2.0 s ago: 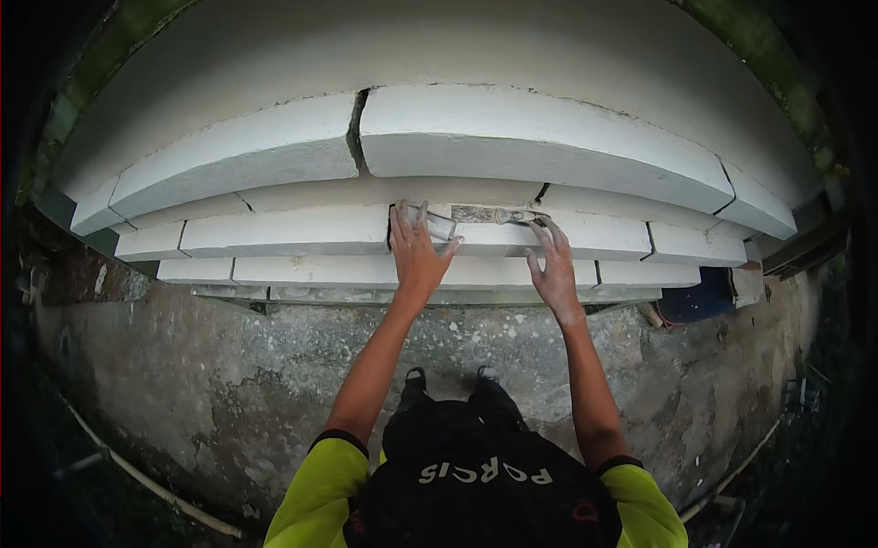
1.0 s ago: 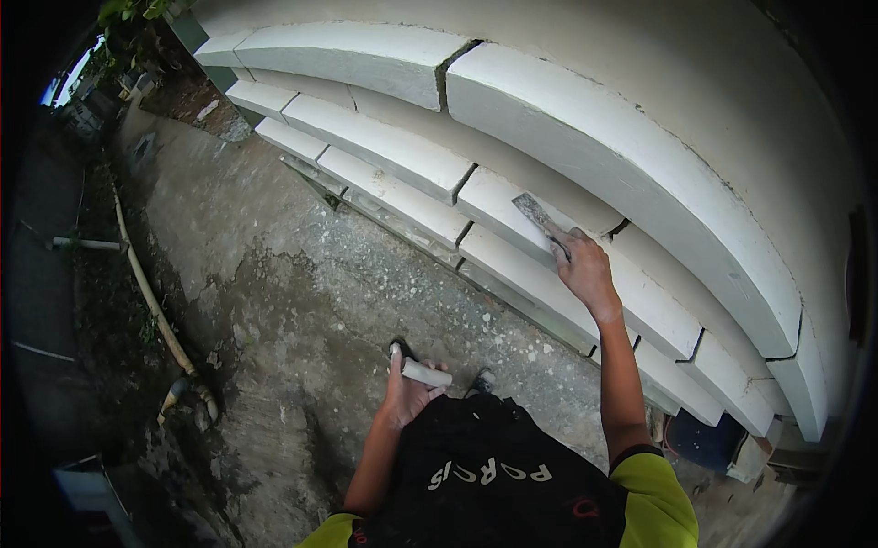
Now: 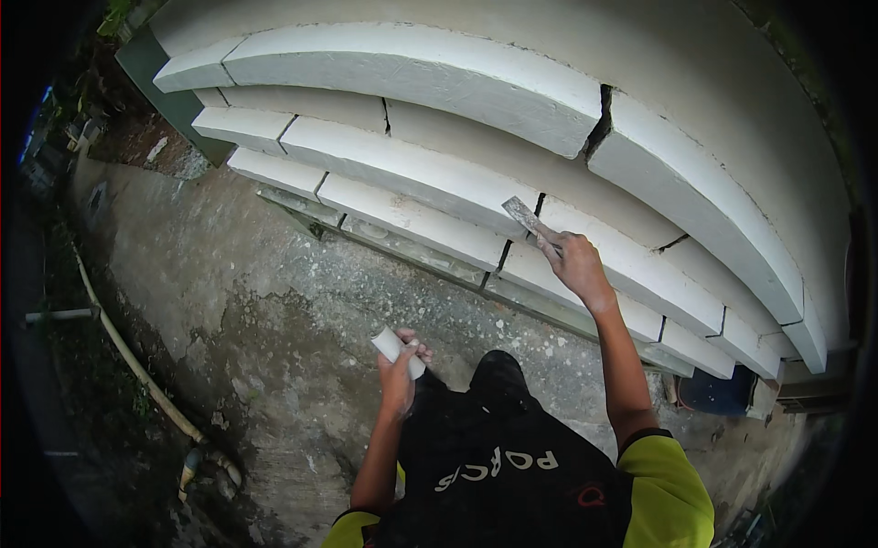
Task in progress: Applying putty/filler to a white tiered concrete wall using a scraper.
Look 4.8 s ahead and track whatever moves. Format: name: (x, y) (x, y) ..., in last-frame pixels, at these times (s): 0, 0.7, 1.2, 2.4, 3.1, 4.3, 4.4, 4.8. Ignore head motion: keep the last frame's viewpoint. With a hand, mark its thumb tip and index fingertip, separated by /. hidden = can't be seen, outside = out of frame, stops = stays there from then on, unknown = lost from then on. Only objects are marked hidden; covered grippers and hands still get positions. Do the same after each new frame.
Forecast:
metal putty scraper: (535, 227) (521, 210) (507, 203) (418, 175) (401, 154) (394, 145) stops
small white roll (sandpaper): (398, 353) (405, 326) (462, 245) (359, 189) stops
left hand: (413, 344)/(408, 335) (414, 313)/(411, 297) (462, 257)/(450, 200) (363, 199)/(358, 150) stops
right hand: (543, 245)/(542, 234) (528, 225)/(519, 207) (521, 219)/(508, 201) (420, 184)/(416, 167) (394, 154)/(404, 142) (387, 144)/(397, 131) stops

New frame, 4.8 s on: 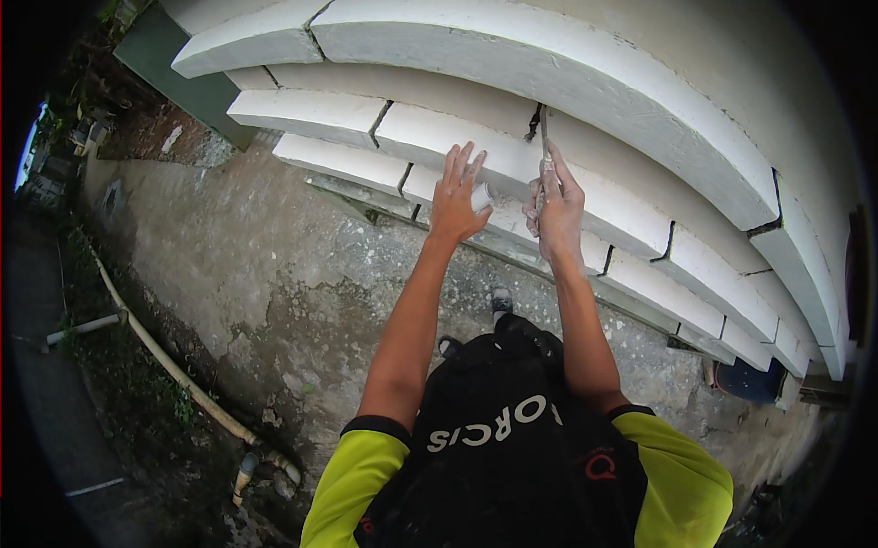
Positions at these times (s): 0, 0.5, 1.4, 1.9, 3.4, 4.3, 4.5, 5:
metal putty scraper: (545, 155) (549, 141) (536, 162) (542, 148) (530, 173) (523, 177) (489, 187) (422, 126)
small white roll (sandpaper): (480, 199) (483, 194) (483, 196) (485, 196) (483, 197) (485, 196) (466, 238) (430, 336)
left hand: (485, 207)/(483, 153) (487, 203)/(484, 151) (489, 203)/(485, 151) (489, 200)/(485, 149) (487, 204)/(485, 151) (490, 206)/(483, 152) (474, 249)/(468, 210) (439, 339)/(434, 322)
right hand: (543, 162)/(544, 141) (547, 142)/(549, 126) (536, 171)/(538, 152) (541, 152)/(542, 135) (530, 183)/(530, 164) (523, 185)/(527, 165) (497, 203)/(492, 173) (426, 140)/(431, 133)

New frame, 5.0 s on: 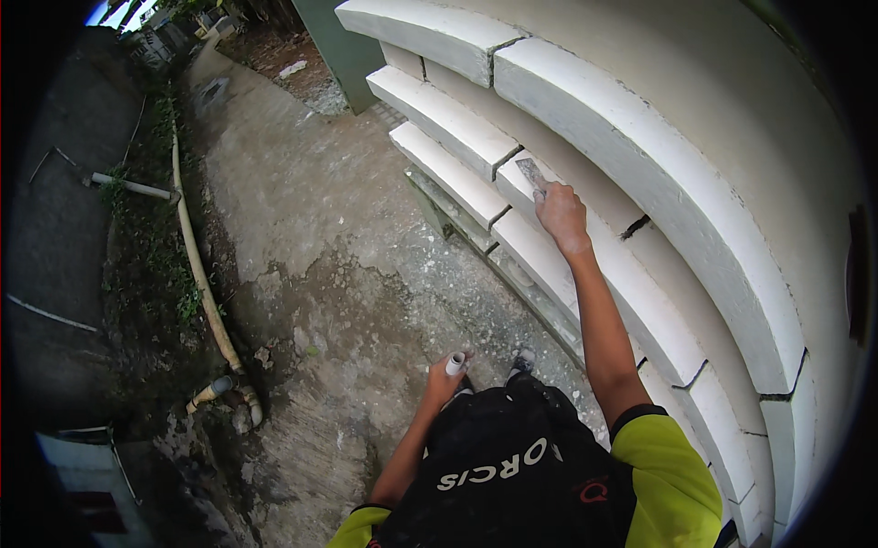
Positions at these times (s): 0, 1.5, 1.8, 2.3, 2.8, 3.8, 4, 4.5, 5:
metal putty scraper: (538, 182) (627, 302) (631, 360) (652, 372) (706, 403) (711, 426) (726, 456) (732, 438) (727, 483)
small white roll (sandpaper): (456, 364) (557, 261) (557, 258) (587, 293) (652, 376) (597, 484) (599, 496) (627, 496) (709, 453)
left hand: (461, 371)/(465, 355) (533, 257)/(571, 228) (534, 259)/(566, 224) (565, 297)/(590, 261) (632, 384)/(660, 343) (604, 487)/(607, 477) (606, 498)/(609, 490) (632, 498)/(638, 489) (704, 455)/(721, 431)
right hand: (536, 196)/(542, 191) (628, 330)/(641, 313) (629, 386)/(642, 369) (655, 394)/(663, 377) (708, 421)/(713, 404) (708, 440)/(715, 426) (721, 467)/(730, 454) (727, 451)/(736, 436) (724, 496)/(733, 481)

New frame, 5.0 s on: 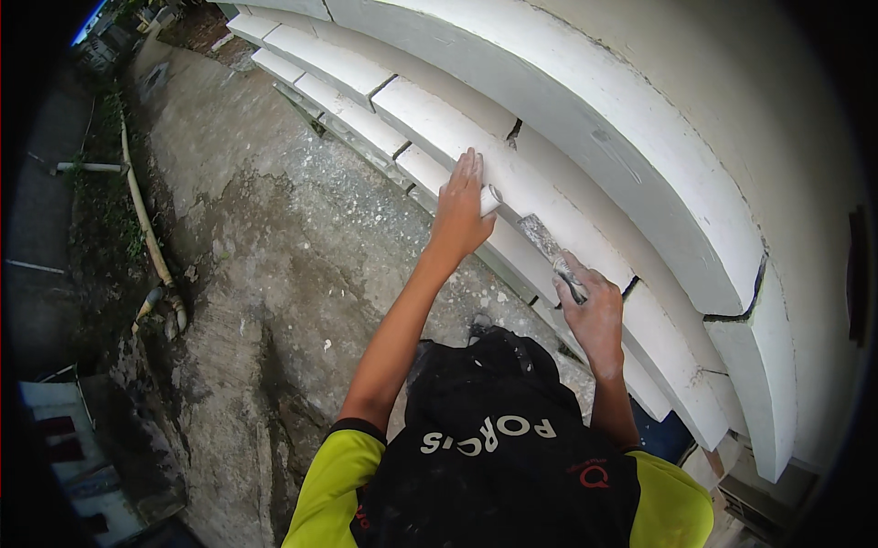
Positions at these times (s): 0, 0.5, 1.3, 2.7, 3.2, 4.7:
metal putty scraper: (553, 255) (595, 292) (651, 337) (673, 394) (701, 418) (708, 374)
small white roll (sandpaper): (488, 200) (511, 189) (589, 282) (606, 408) (674, 416) (637, 374)
left hand: (486, 208)/(480, 157) (501, 196)/(513, 155) (574, 286)/(607, 250) (608, 404)/(631, 379) (660, 415)/(676, 398) (625, 371)/(665, 339)
right hand: (559, 281)/(566, 254) (599, 319)/(609, 296) (655, 364)/(661, 342) (674, 414)/(683, 398) (703, 438)/(708, 421) (697, 382)/(697, 384)

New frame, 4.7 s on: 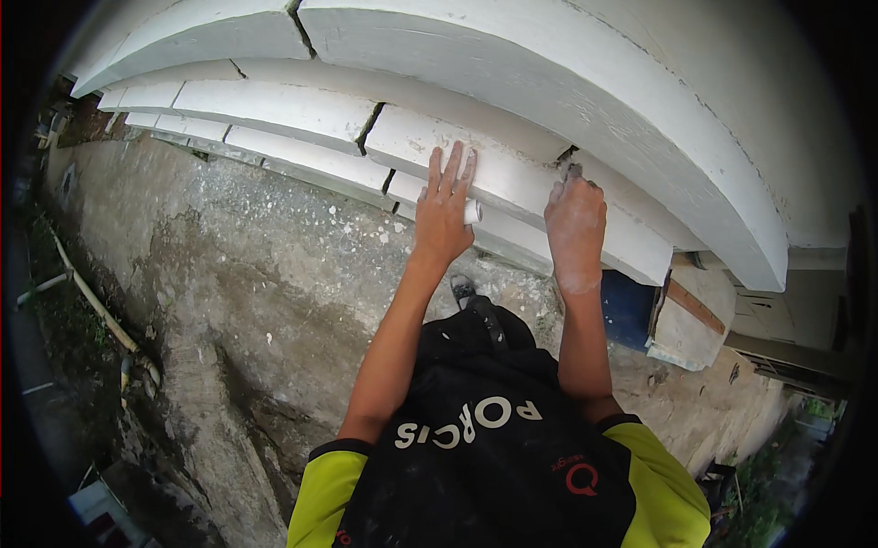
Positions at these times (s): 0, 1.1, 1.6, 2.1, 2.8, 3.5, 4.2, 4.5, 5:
metal putty scraper: (571, 173) (567, 210) (568, 170) (562, 172) (562, 205) (472, 203) (419, 169) (461, 164) (445, 199)
small white roll (sandpaper): (471, 212) (470, 214) (464, 215) (466, 213) (463, 212) (380, 215) (362, 263) (349, 268) (347, 221)
left hand: (461, 217)/(475, 155) (453, 217)/(472, 155) (449, 214)/(475, 157) (446, 212)/(476, 155) (441, 212)/(476, 159) (381, 215)/(359, 168) (369, 271)/(346, 228) (359, 271)/(335, 228) (359, 219)/(338, 172)
right hand: (558, 187)/(563, 192) (565, 238)/(581, 218) (557, 175)/(569, 155) (558, 193)/(566, 172) (559, 231)/(570, 206) (474, 243)/(488, 214) (440, 208)/(446, 174) (467, 208)/(468, 178) (468, 232)/(465, 201)

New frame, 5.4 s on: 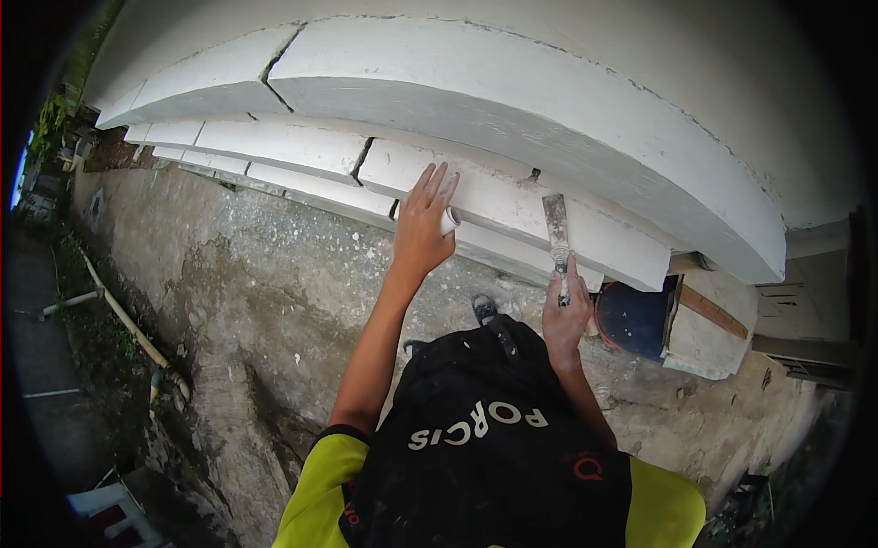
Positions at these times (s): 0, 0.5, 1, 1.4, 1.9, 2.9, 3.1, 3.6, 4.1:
metal putty scraper: (560, 247) (559, 248) (517, 264) (548, 276) (553, 276) (544, 263) (543, 263) (548, 239) (511, 266)
small white roll (sandpaper): (449, 221) (370, 204) (478, 229) (478, 227) (412, 190) (381, 170) (376, 170) (375, 182) (360, 205)
left hand: (441, 222)/(454, 171) (357, 217)/(362, 166) (469, 234)/(506, 185) (461, 235)/(496, 186) (401, 204)/(398, 156) (374, 187)/(369, 160) (370, 184)/(370, 158) (371, 186)/(373, 153) (365, 209)/(362, 178)
right hand: (553, 276)/(566, 252) (560, 276)/(570, 254) (533, 277)/(532, 258) (567, 300)/(565, 281) (575, 295)/(572, 276) (566, 287)/(561, 267) (564, 285)/(560, 265) (550, 268)/(557, 250) (530, 289)/(537, 265)

